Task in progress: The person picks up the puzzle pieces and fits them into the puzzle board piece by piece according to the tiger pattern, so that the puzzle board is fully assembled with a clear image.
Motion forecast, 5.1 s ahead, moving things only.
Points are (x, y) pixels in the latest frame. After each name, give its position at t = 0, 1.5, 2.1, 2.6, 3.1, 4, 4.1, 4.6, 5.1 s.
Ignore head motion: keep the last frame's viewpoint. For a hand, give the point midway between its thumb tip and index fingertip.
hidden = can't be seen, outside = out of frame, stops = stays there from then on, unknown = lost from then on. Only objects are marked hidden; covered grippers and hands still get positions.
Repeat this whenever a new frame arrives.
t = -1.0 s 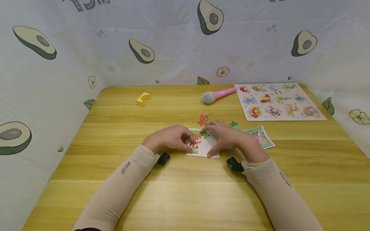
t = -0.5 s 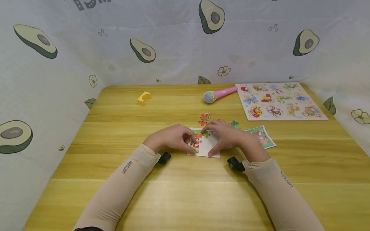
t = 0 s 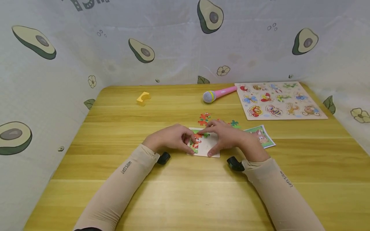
left hand: (201, 151) (204, 150) (201, 150) (201, 149) (202, 142) stops
right hand: (209, 145) (209, 144) (211, 145) (211, 145) (211, 144) (228, 131) (229, 131) (238, 129) (242, 127)

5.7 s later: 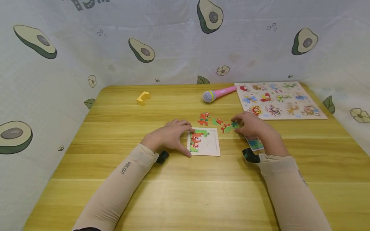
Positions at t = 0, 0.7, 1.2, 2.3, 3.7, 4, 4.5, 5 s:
dark green puzzle piece: (235, 124) (236, 124) (236, 124) (216, 132) (210, 134) stops
right hand: (241, 127) (242, 125) (240, 122) (224, 129) (217, 135) stops

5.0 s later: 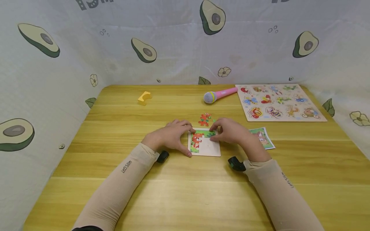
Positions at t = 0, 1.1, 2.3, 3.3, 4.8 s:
orange tiger face puzzle piece: (206, 116) (206, 116) (204, 118) (195, 118) (202, 142)
left hand: (201, 144) (203, 139) (210, 116) (201, 119) (212, 145)

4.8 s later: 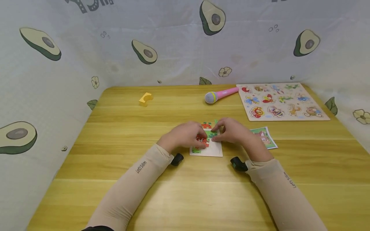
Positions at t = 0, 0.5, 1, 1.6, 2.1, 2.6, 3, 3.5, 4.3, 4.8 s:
left hand: (214, 145) (213, 148) (214, 149) (214, 148) (213, 147) (214, 144) (212, 145) (211, 146) (213, 144) (204, 142)

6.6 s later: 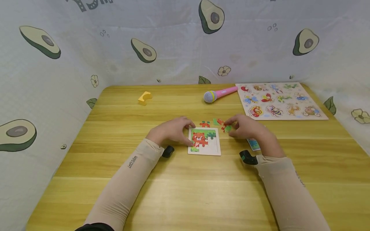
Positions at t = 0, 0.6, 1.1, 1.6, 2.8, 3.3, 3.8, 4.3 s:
orange and green tiger legs puzzle piece: (227, 128) (227, 129) (226, 130) (225, 132) (212, 139) (207, 146) (204, 148) (202, 147)
right hand: (234, 130) (234, 130) (235, 131) (234, 133) (222, 142) (216, 149) (213, 150) (210, 148)

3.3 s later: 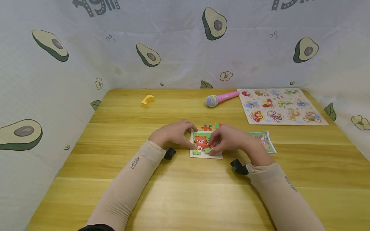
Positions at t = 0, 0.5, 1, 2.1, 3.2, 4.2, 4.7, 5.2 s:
right hand: (218, 152) (215, 152) (212, 151) (211, 153) (210, 153) (212, 154) (212, 154) (216, 144)

